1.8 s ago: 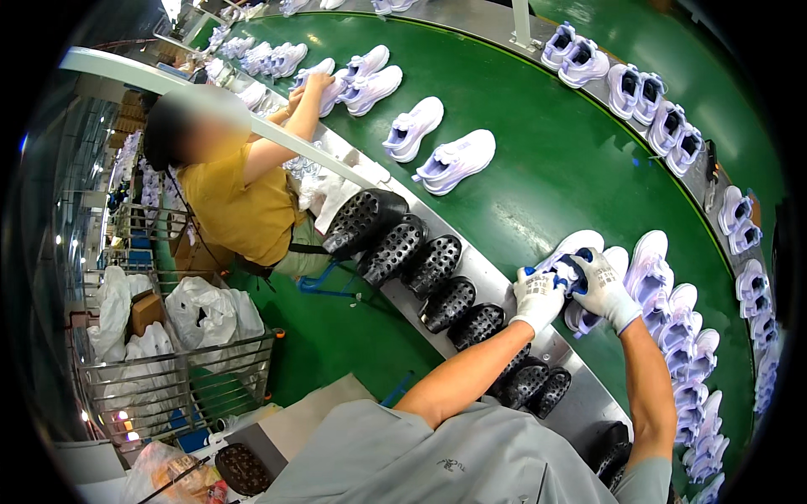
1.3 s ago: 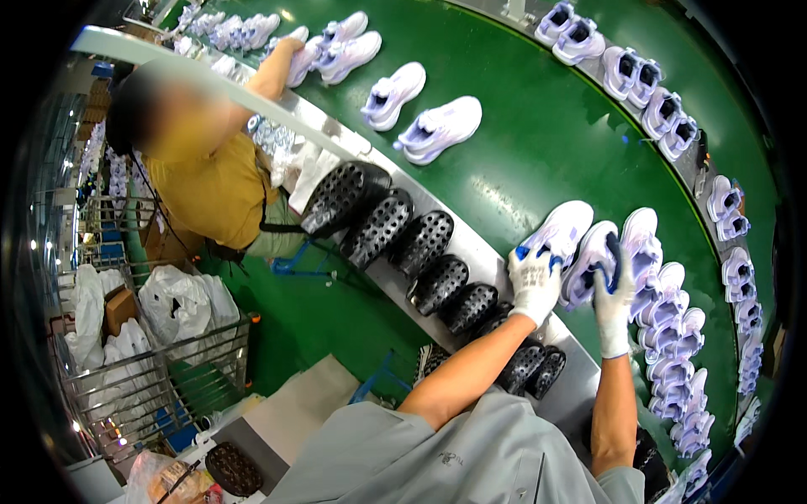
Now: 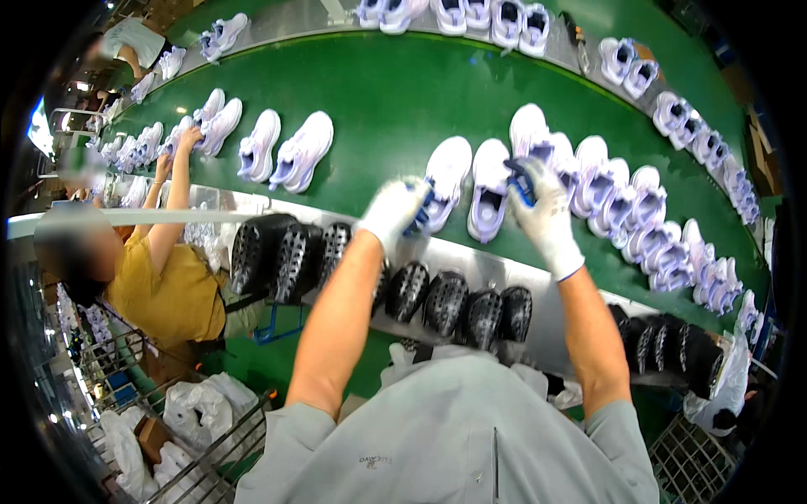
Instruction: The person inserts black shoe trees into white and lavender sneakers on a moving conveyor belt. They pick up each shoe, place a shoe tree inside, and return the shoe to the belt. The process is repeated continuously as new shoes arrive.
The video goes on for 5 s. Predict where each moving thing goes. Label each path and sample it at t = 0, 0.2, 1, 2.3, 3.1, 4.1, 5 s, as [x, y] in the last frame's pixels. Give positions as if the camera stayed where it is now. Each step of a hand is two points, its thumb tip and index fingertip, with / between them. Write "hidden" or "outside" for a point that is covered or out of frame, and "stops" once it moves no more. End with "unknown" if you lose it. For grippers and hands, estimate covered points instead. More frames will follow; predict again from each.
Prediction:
white and lavender sneaker: [443, 180] [437, 174] [428, 167] [414, 165] [405, 161] [389, 159] [387, 155]
left hand: [421, 183]/[411, 200] [439, 194]/[427, 205] [442, 205]/[437, 208] [433, 201]/[432, 206] [425, 201]/[425, 205] [420, 198]/[413, 202] [411, 201]/[406, 197]
right hand: [506, 187]/[508, 164] [483, 189]/[484, 167] [442, 193]/[458, 177] [435, 193]/[438, 171] [430, 191]/[430, 170] [422, 188]/[411, 165] [398, 189]/[407, 165]

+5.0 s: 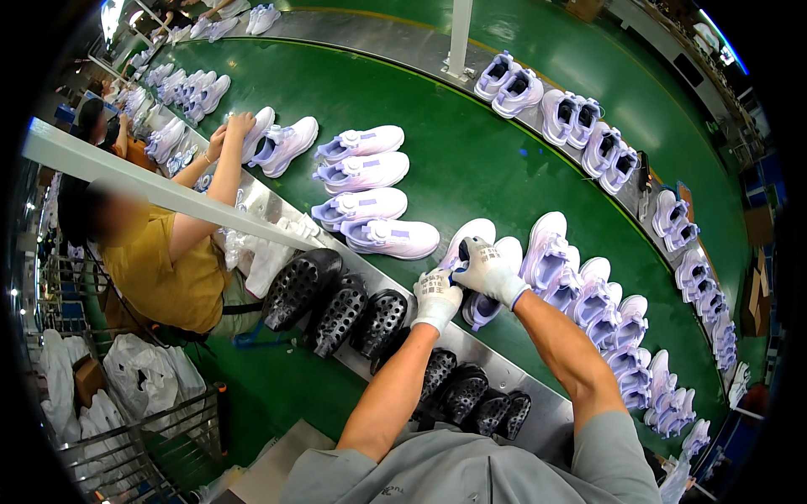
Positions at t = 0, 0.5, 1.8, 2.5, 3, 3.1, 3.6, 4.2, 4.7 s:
white and lavender sneaker: [465, 247] [462, 242] [438, 240] stops
white and lavender sneaker: [493, 282] [493, 282] [487, 265] [479, 267] [475, 264] [476, 263] [477, 262] [471, 259] [465, 257]
left hand: [454, 284]/[449, 276] [452, 276]/[444, 275] [475, 306]/[476, 296] [465, 295]/[460, 296] [462, 294]/[454, 293] [460, 293]/[453, 291] [468, 293]/[464, 297] [459, 290]/[454, 289] [454, 287]/[451, 288]
right hand: [453, 272]/[466, 251] [462, 271]/[458, 252] [494, 288]/[477, 271] [489, 296]/[472, 276] [482, 303]/[472, 274] [481, 300]/[470, 272] [470, 285]/[482, 270] [470, 273]/[483, 253] [462, 279]/[469, 262]

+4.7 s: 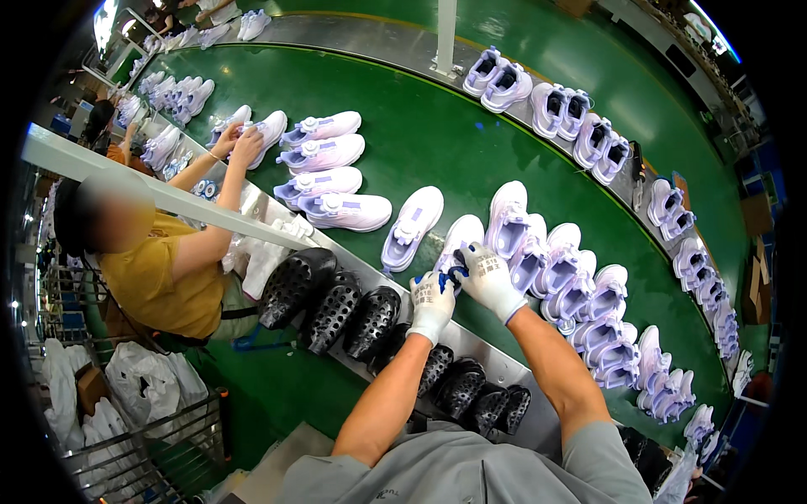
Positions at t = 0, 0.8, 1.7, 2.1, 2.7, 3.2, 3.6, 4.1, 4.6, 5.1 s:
white and lavender sneaker: [458, 251] [452, 247] [446, 242] [442, 242] [435, 236] [429, 231] [411, 228] stops
white and lavender sneaker: hidden hidden hidden hidden [592, 281] [592, 281] [592, 281] [592, 281] [592, 281] [578, 268]
white and lavender sneaker: hidden hidden hidden hidden hidden [582, 312] [590, 309] [598, 317] [672, 370] [672, 370]
white and lavender sneaker: hidden hidden hidden hidden hidden [598, 336] [605, 335] [612, 342] [675, 383] [675, 383]
white and lavender sneaker: hidden hidden hidden hidden hidden [606, 359] [612, 364] [613, 372] [643, 400] [643, 400]
white and lavender sneaker: hidden hidden hidden hidden hidden [644, 351] [637, 350] [636, 363] [678, 371] [670, 371]
left hand: [448, 280]/[445, 281] [441, 279]/[438, 279] [435, 274]/[432, 274] [432, 272]/[430, 274] [427, 270]/[419, 266] [452, 260]/[441, 244] [555, 365]/[580, 353] [571, 363]/[584, 357] [613, 371]/[620, 360] [445, 247]/[458, 234]
right hand: [455, 273]/[461, 256] [441, 260]/[459, 254] [431, 259]/[449, 242] [435, 259]/[451, 240] [429, 256]/[431, 242] [600, 376]/[611, 375] [620, 387]/[636, 376] [619, 385]/[622, 388] [660, 371]/[664, 363] [531, 301]/[550, 279]

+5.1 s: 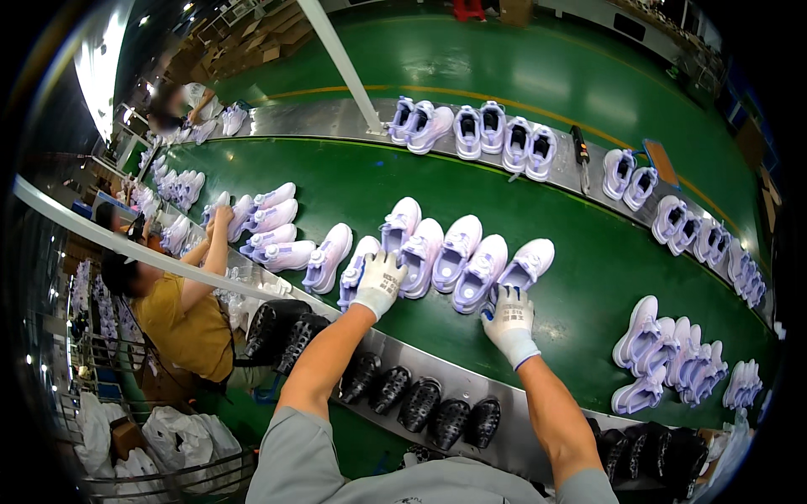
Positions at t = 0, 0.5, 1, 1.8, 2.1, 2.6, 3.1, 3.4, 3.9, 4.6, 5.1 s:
white and lavender sneaker: [328, 257] [328, 257] [328, 257] [524, 290] [521, 294] [506, 285] [477, 273] stops
white and lavender sneaker: [358, 268] [358, 268] [358, 268] [553, 307] [552, 309] [545, 304] [557, 313] [557, 313] [530, 297] [514, 291] [482, 292]
white and lavender sneaker: [400, 227] [388, 229] [383, 228] [566, 269] stops
white and lavender sneaker: [421, 257] [417, 254] [411, 255] [604, 302] [586, 288] stops
white and lavender sneaker: [456, 252] [456, 252] [446, 248] [627, 313] [607, 306] stops
white and lavender sneaker: [480, 272] [475, 270] [531, 279] [654, 315] stops
white and lavender sneaker: [525, 268] [511, 280] [561, 290] [658, 345] stops
black perforated shoe tree: hidden hidden hidden hidden hidden hidden [598, 446] [598, 446] [530, 354] hidden hidden
left hand: [392, 282]/[402, 269] [391, 299]/[405, 265] [396, 292]/[402, 265] [518, 349]/[531, 331] [546, 299]/[553, 279] [520, 278]/[517, 269] [499, 310]/[504, 298] [545, 397]/[553, 376] [518, 307]/[531, 269] [513, 306]/[518, 290] [360, 372]/[350, 358]
right hand: [485, 314]/[501, 289] [462, 324]/[472, 295] [512, 324]/[525, 314] [592, 358]/[614, 334] [557, 309]/[564, 294] [545, 300]/[555, 291] [573, 481]/[598, 478] [585, 478]/[606, 471] [544, 371]/[538, 376] [518, 312]/[542, 304] [525, 334]/[536, 321]

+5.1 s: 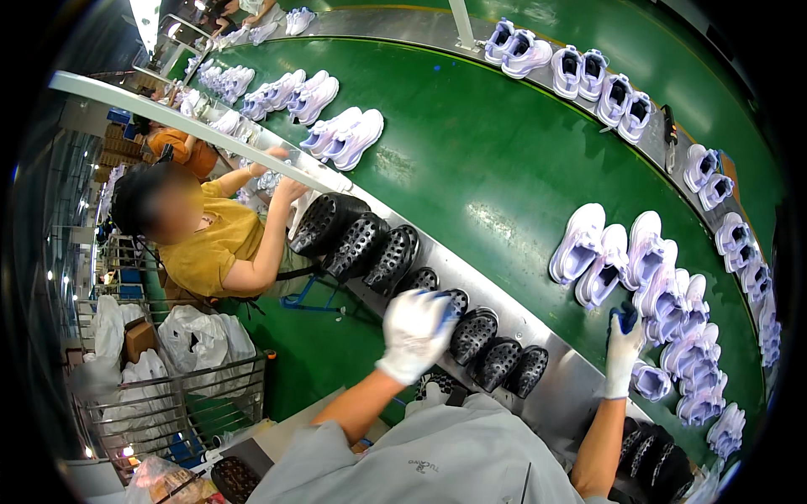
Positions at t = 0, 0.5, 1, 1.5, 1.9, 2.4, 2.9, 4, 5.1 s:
white and lavender sneaker: [577, 243] [577, 243] [577, 243] [577, 243] [577, 243] [577, 243] [577, 243] [562, 240] [556, 242]
black perforated shoe tree: [474, 335] [465, 341] [519, 381] [539, 379] [533, 369] [530, 364] [552, 337] hidden hidden
left hand: [453, 318]/[448, 299] [457, 363]/[445, 335] [521, 342]/[530, 336] [538, 334]/[554, 339] [531, 325]/[545, 332] [527, 319]/[542, 326] [530, 275]/[531, 240] [564, 250]/[580, 223] [419, 260]/[417, 239]
right hand: [613, 318]/[624, 307] [513, 356]/[521, 335] [515, 411]/[530, 390] [545, 403]/[526, 394] [538, 393]/[519, 381] [535, 388]/[515, 373] [551, 363]/[542, 355] [562, 262]/[574, 255] [589, 344]/[596, 336]

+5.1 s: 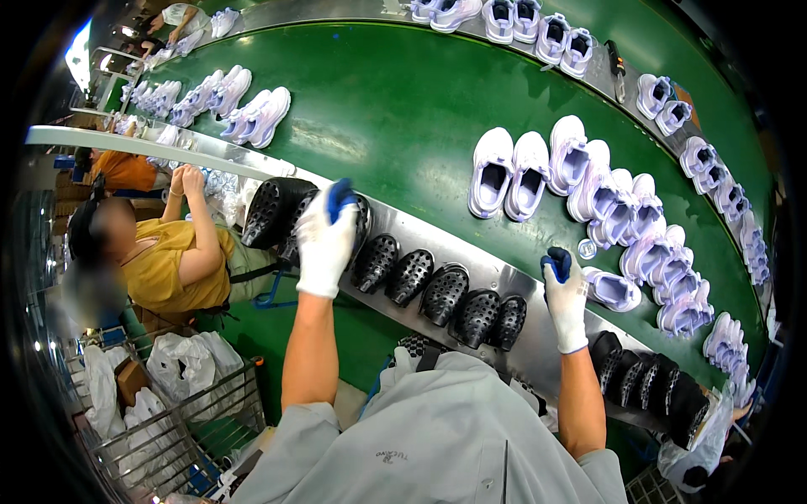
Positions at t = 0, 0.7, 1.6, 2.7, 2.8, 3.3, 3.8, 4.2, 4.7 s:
white and lavender sneaker: [490, 171] [490, 171] [484, 166] [463, 145] stops
white and lavender sneaker: [527, 175] [527, 175] [523, 156] [495, 165] stops
white and lavender sneaker: [567, 154] [567, 154] [567, 154] [564, 138] [558, 137] [563, 143] stops
white and lavender sneaker: [610, 290] [610, 290] [610, 290] [610, 290] [610, 290] [614, 285] [634, 304] [658, 323] [592, 309]
white and lavender sneaker: hidden hidden hidden [676, 303] [676, 303] [676, 303] [682, 299] [702, 303] [702, 303]
white and lavender sneaker: hidden hidden hidden [698, 305] [698, 305] [698, 305] [703, 313] [714, 319] [714, 319]
left hand: [347, 210]/[342, 191] [374, 313]/[347, 291] [473, 188]/[461, 149] [553, 202]/[566, 174] [555, 194]/[562, 172] [559, 295]/[586, 274] [598, 321]/[597, 310] [624, 345]/[626, 334] [548, 352]/[535, 329]
right hand: [546, 266]/[552, 256] [471, 267]/[483, 245] [498, 182]/[511, 144] [594, 305]/[606, 310] [586, 304]/[604, 317] [647, 326]/[661, 332] [688, 321]/[690, 328] [693, 327]/[699, 325] [658, 269]/[680, 277]

